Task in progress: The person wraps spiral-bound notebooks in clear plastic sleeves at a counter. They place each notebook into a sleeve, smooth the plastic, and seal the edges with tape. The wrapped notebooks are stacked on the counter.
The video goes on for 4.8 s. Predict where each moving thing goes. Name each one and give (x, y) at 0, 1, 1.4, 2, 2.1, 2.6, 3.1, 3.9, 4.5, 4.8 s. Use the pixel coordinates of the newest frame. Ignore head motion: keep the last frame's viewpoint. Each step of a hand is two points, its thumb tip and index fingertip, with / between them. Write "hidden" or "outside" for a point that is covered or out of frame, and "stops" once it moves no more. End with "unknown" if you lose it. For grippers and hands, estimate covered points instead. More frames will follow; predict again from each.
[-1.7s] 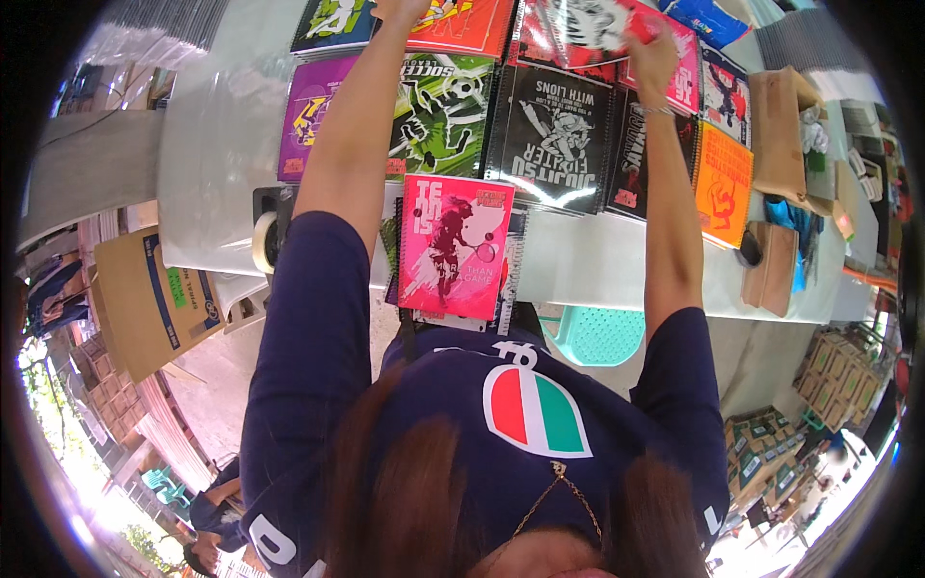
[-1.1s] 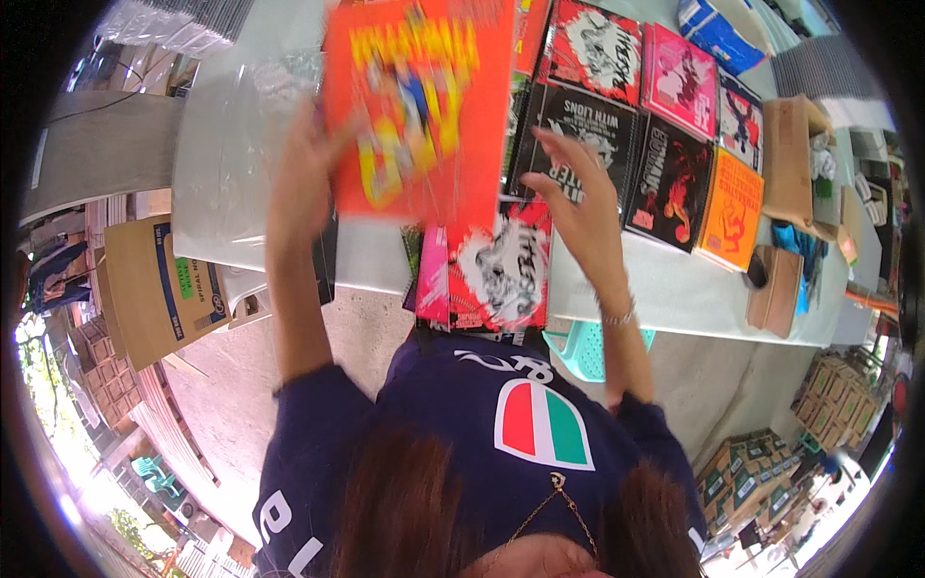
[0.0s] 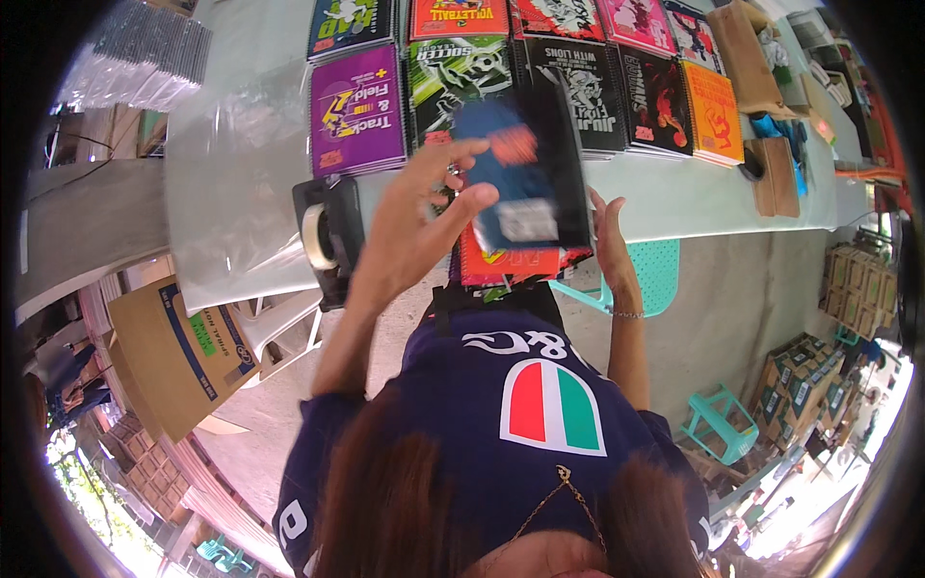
stack of spiral notebooks: (513, 238) (510, 272) (207, 252) (214, 215) (217, 212) (224, 214) (208, 194) stops
clear plastic wrapping sheet: (243, 152) (243, 152) (243, 152) (243, 152) (243, 152) (243, 152) (243, 152) (243, 152) (243, 191) (231, 192)
left hand: (497, 194)/(477, 147) (497, 292)/(458, 221) (212, 273)/(198, 220) (212, 249)/(200, 206) (210, 248)/(201, 204) (216, 252)/(203, 212) (196, 204)/(208, 185) (212, 191)/(216, 181) (193, 234)/(185, 231) (185, 244)/(188, 241)
right hand: (600, 202)/(589, 192) (565, 281)/(568, 252) (257, 264)/(259, 231) (258, 237)/(265, 188) (260, 233)/(268, 192) (258, 238)/(272, 207) (234, 193)/(246, 176) (269, 173)/(299, 153) (323, 192)/(348, 169) (312, 195)/(319, 194)

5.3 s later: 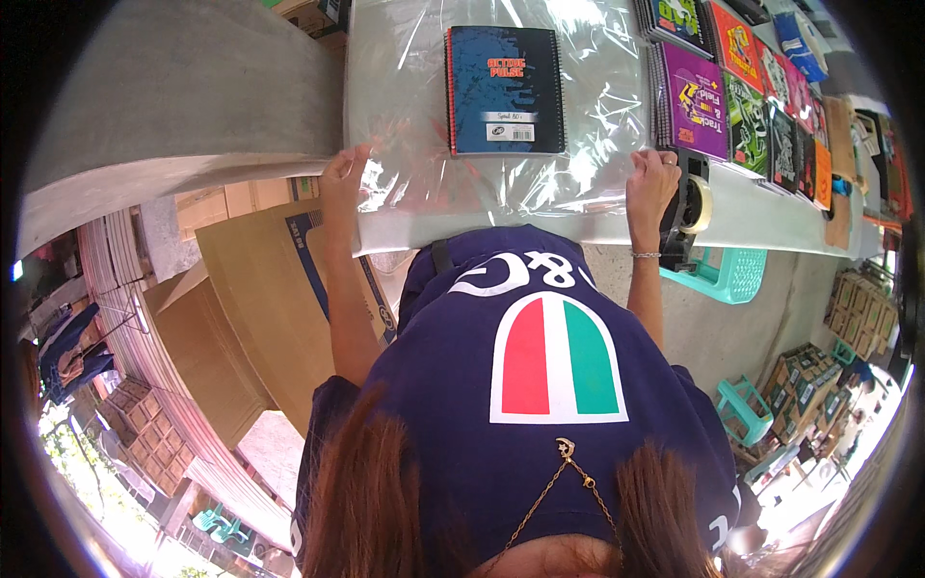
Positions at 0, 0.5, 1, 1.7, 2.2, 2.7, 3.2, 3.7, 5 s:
clear plastic wrapping sheet: (502, 104) (500, 104) (500, 110) (502, 106) (503, 103) (502, 97) (503, 97) (503, 98) (507, 74)
left hand: (367, 152)/(366, 149) (393, 179)/(398, 139) (360, 174)/(369, 156) (452, 155)/(432, 134) (462, 153)/(441, 136) (428, 161)/(421, 142) (356, 164)/(357, 147) (375, 136)/(350, 118) (445, 41)/(437, 58)
right hand: (633, 155)/(638, 159) (607, 178)/(617, 129) (625, 165)/(621, 148) (550, 153)/(563, 134) (547, 155)/(563, 146) (583, 157)/(582, 149) (636, 163)/(632, 150) (614, 169)/(635, 140) (572, 67)/(572, 76)

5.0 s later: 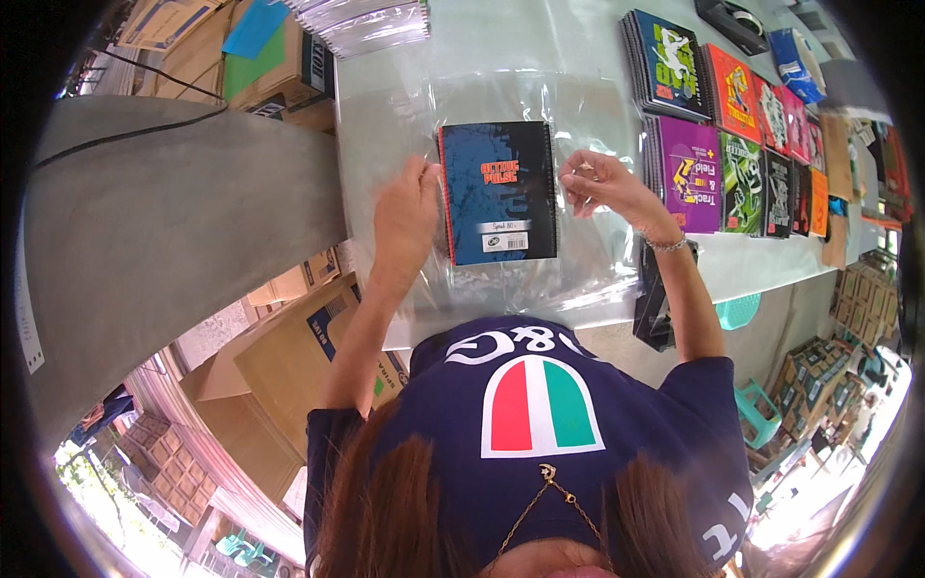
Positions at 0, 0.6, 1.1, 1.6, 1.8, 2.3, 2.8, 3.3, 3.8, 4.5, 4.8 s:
piece of clear tape: hidden hidden hidden hidden hidden hidden hidden hidden (672, 322) (683, 351) (547, 209)
left hand: (435, 165)/(429, 176) (496, 173)/(489, 181) (482, 190)/(487, 174) (488, 230)/(486, 154) (512, 230)/(507, 146) (518, 237)/(518, 148) (518, 227)/(509, 130) (479, 192)/(473, 155) (472, 187)/(465, 151) (471, 191)/(464, 154) (483, 195)/(474, 152)
right hand: (565, 176)/(565, 180) (520, 180)/(522, 187) (516, 175)/(517, 178) (520, 172)/(518, 180) (521, 171)/(522, 178) (515, 173)/(514, 175) (525, 199)/(509, 164) (507, 213)/(515, 164) (673, 328)/(670, 324) (677, 348)/(676, 352) (548, 221)/(553, 213)

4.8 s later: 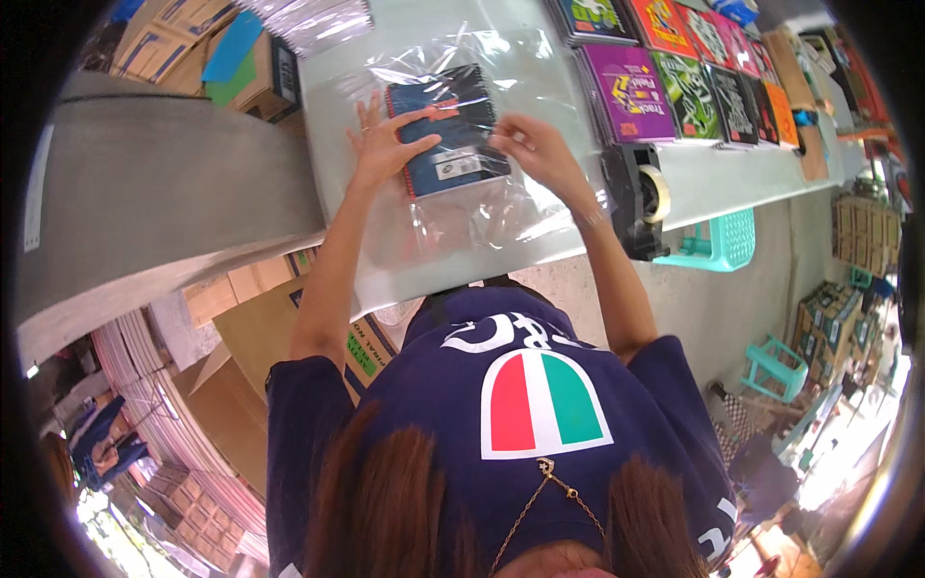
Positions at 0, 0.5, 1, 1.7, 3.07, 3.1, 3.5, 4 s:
stack of spiral notebooks: (447, 131) (453, 132) (451, 128) (444, 137) (439, 149) (439, 149) (442, 138) (445, 138)
clear plastic wrapping sheet: (451, 139) (456, 138) (453, 133) (450, 145) (441, 157) (441, 157) (444, 144) (447, 144)
piece of clear tape: (491, 133) (441, 118) hidden hidden hidden hidden hidden hidden
left hand: (439, 144)/(425, 111) (445, 144)/(432, 111) (407, 108)/(391, 112) (412, 171)/(341, 126) (409, 191)/(304, 134) (424, 196)/(306, 140) (464, 154)/(364, 132) (443, 166)/(416, 117)
right hand: (494, 141)/(499, 138) (434, 127)/(450, 120) (471, 94)/(490, 82) (492, 149)/(513, 76) (535, 140)/(554, 81) (526, 153)/(545, 90) (478, 161)/(495, 90) (486, 151)/(500, 90)

